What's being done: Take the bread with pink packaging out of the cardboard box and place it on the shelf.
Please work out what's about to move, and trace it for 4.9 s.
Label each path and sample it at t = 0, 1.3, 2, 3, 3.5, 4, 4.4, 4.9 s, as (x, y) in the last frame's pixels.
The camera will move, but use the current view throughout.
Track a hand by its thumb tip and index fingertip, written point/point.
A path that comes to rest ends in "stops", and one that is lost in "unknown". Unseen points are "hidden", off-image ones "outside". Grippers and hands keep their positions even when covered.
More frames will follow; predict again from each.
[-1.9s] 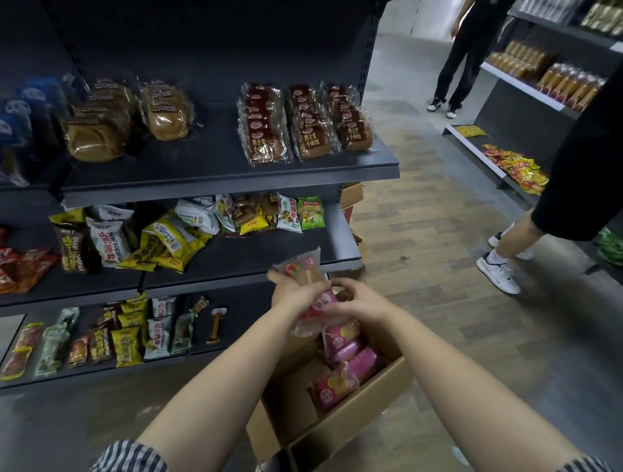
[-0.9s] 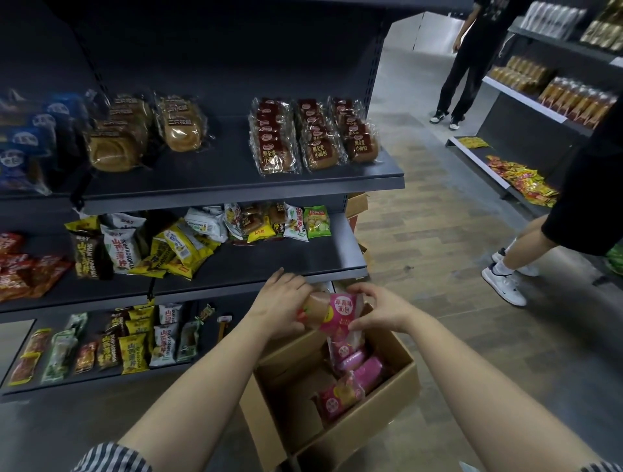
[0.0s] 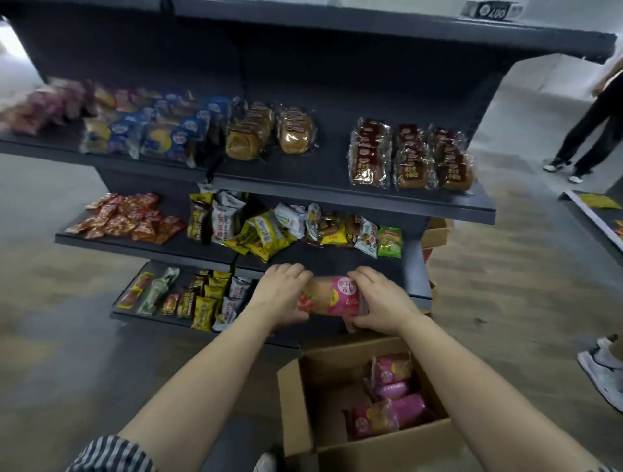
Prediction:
bread in pink packaging: (328, 296) (126, 258) (113, 209) (81, 157) (101, 146) (109, 134) (124, 127) (137, 125)
left hand: (310, 314)/(313, 273) (61, 278)/(59, 244) (54, 218)/(51, 190) (20, 150)/(14, 117) (26, 134)/(31, 109) (33, 120)/(41, 99) (51, 110)/(60, 91) (74, 109)/(80, 91)
right hand: (347, 318)/(345, 268) (106, 264)/(99, 222) (96, 199)/(90, 166) (35, 144)/(46, 112) (54, 136)/(59, 107) (60, 125)/(66, 97) (74, 117)/(84, 91) (95, 113)/(103, 88)

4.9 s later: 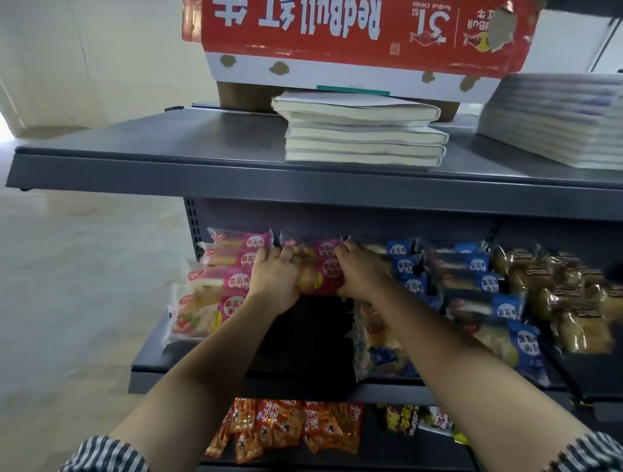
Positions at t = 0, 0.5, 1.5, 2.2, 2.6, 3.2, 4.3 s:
bread in pink packaging: (317, 274) (316, 270) (293, 267) (293, 267) hidden hidden hidden
left hand: (296, 287)/(296, 257) (290, 275)/(295, 254) (362, 274)/(351, 231) (596, 422)/(596, 347) outside outside outside
right hand: (333, 291)/(337, 252) (335, 277)/(335, 248) (373, 275)/(381, 250) outside outside outside outside

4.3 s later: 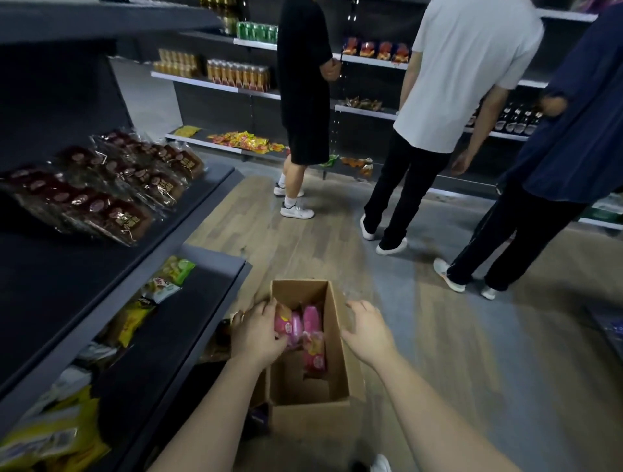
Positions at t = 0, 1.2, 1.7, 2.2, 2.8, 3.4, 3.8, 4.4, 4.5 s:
bread in pink packaging: (314, 354) (314, 354) (314, 354) (314, 354) (313, 361) (314, 362) (313, 343) (318, 318) (318, 314)
left hand: (290, 328)/(273, 293) (295, 325)/(267, 309) (307, 336)/(278, 322) (320, 346)/(294, 340) (313, 359)/(285, 355) (310, 361)/(283, 359) (310, 347)/(281, 343) (327, 322)/(297, 316) (335, 316)/(305, 305)
right hand: (341, 326)/(346, 300) (331, 292)/(310, 283) (326, 307)/(310, 299) (327, 324)/(308, 321) (310, 342)/(300, 341) (314, 346)/(303, 343) (310, 323)/(306, 326) (319, 298)/(314, 301) (321, 293)/(316, 297)

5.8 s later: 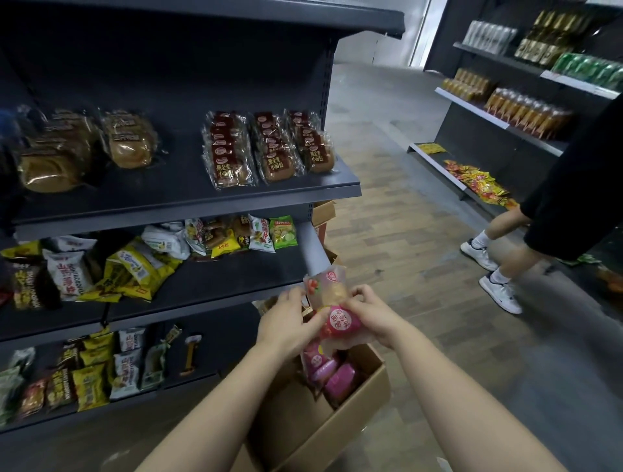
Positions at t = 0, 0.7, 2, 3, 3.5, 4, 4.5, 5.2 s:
bread in pink packaging: (333, 307) (331, 315) (138, 339) outside outside outside outside outside
left hand: (334, 309)/(309, 291) (317, 332)/(318, 302) (112, 393)/(84, 337) outside outside outside outside outside
right hand: (338, 302)/(347, 298) (333, 338)/(338, 287) (173, 355)/(142, 299) outside outside outside outside outside

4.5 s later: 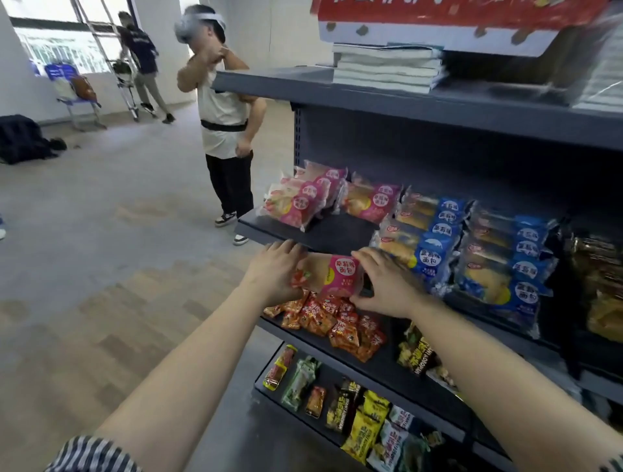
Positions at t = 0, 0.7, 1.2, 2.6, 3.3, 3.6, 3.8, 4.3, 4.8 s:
bread in pink packaging: (328, 274) (336, 242) (345, 232) (364, 220) (361, 217) (361, 217) (361, 217) (361, 217) hidden
left hand: (304, 290)/(306, 245) (306, 247)/(314, 214) (312, 230)/(328, 201) (336, 212)/(349, 189) (348, 221)/(357, 187) (376, 243)/(391, 204) (412, 272)/(433, 230) (549, 459)/(616, 407) outside
right hand: (346, 296)/(352, 247) (340, 260)/(358, 217) (348, 243)/(356, 206) (368, 225)/(384, 200) (367, 226)/(388, 197) (399, 256)/(434, 226) (439, 300)/(490, 272) outside unknown

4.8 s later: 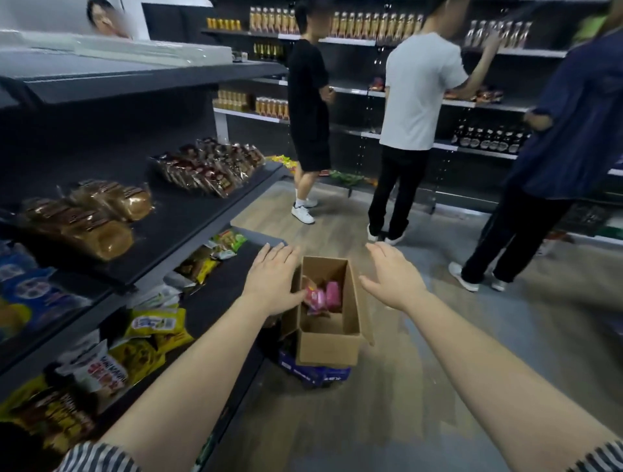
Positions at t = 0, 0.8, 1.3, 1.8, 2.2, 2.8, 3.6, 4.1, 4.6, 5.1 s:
left hand: (310, 286)/(300, 239) (337, 271)/(326, 239) (326, 249)/(317, 225) (329, 237)/(313, 218) (339, 246)/(316, 231) (327, 266)/(302, 255) (334, 263)/(309, 260) (336, 282)/(313, 284) (327, 301)/(307, 303) (324, 305)/(303, 306)
right hand: (359, 274)/(369, 241) (366, 268)/(369, 245) (354, 246)/(356, 232) (354, 233)/(345, 215) (361, 238)/(343, 222) (343, 249)/(323, 241) (342, 249)/(322, 245) (337, 270)/(317, 266) (324, 286)/(306, 284) (318, 291)/(305, 288)

